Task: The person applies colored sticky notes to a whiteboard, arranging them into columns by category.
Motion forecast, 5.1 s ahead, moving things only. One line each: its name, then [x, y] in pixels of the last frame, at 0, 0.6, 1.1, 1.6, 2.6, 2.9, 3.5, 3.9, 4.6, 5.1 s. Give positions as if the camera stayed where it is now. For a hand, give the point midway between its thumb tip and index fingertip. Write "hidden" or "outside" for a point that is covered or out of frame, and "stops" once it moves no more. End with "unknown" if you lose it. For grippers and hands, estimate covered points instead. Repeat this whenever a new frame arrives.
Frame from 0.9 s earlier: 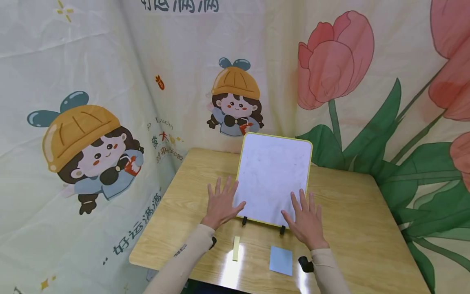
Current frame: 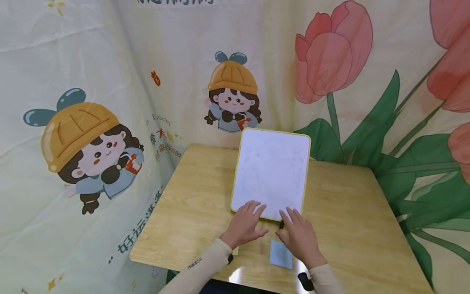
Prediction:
blue square sticky note: [281, 255] [281, 255] [283, 254] [283, 253] [287, 252] [288, 249] [288, 249] [288, 248] [289, 244] [289, 241]
left hand: [265, 219] [274, 266] [276, 262] [272, 261] [276, 254] [276, 251] [278, 249] [277, 249] [278, 243] [281, 238]
right hand: [278, 223] [282, 264] [285, 261] [286, 261] [294, 266] [287, 272] [283, 271] [283, 269] stops

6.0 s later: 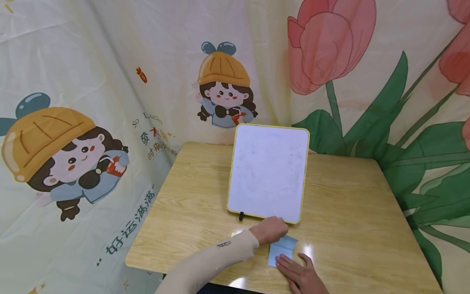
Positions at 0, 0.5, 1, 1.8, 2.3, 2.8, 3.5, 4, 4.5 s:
blue square sticky note: [286, 243] [288, 240] [288, 236] [292, 226] [293, 215] [291, 218] [288, 217] [283, 197] [281, 167]
left hand: [279, 236] [282, 233] [284, 227] [284, 224] [283, 212] [280, 214] [279, 215] [274, 200] [275, 172]
right hand: [280, 273] [282, 271] [282, 272] [280, 269] [305, 221] [293, 209] [290, 210] [285, 190] [285, 161]

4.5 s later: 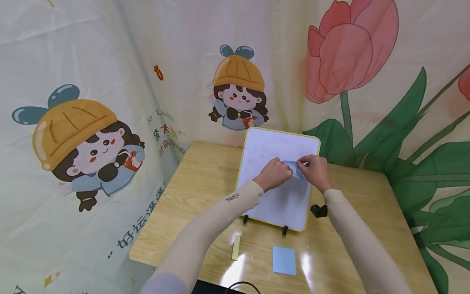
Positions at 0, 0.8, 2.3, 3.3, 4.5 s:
blue square sticky note: [293, 169] [295, 156] [296, 155] [294, 156] [291, 157]
left hand: [287, 173] [288, 156] [289, 157] [289, 159] [295, 140]
right hand: [297, 163] [297, 149] stops

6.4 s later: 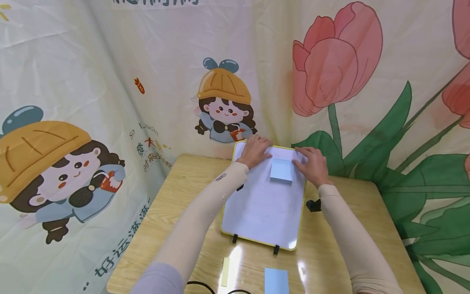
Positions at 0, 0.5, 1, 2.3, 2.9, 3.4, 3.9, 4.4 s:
left hand: [272, 149] [272, 148] [281, 152] [267, 149] [261, 177] [274, 231] [282, 286] [277, 293]
right hand: [294, 155] [294, 154] [282, 154] [296, 156] [300, 196] [293, 243] [291, 286] outside

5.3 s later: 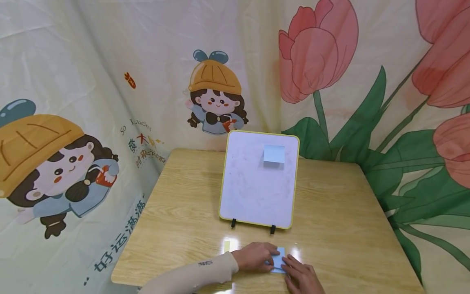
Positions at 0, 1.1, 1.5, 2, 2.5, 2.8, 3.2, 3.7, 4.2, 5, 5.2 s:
blue square sticky note: [278, 259] [280, 255] [280, 255] [280, 254] [279, 251] [279, 250] [281, 249] [278, 249] [279, 244] [279, 239] [279, 239]
left hand: [272, 270] [273, 262] [273, 260] [271, 259] [273, 257] [273, 256] [274, 254] [273, 249] [275, 243] [277, 237] [277, 237]
right hand: [283, 274] [274, 278] [273, 278] [273, 275] stops

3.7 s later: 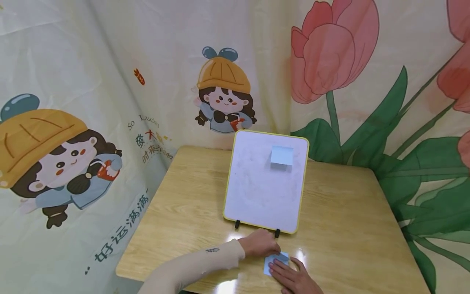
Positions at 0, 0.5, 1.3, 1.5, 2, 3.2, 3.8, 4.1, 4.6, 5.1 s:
blue square sticky note: [281, 257] [282, 253] [282, 248] [282, 248] [282, 247] [281, 234] [286, 228] [284, 225] [284, 229] [283, 219]
left hand: [276, 256] [278, 249] [280, 244] [281, 243] [280, 244] [276, 233] [276, 228] [275, 226] [275, 226] [275, 219]
right hand: [274, 282] [274, 282] [274, 282] [274, 282] [273, 285] [273, 279] [290, 226] [285, 217] [282, 227] [283, 214]

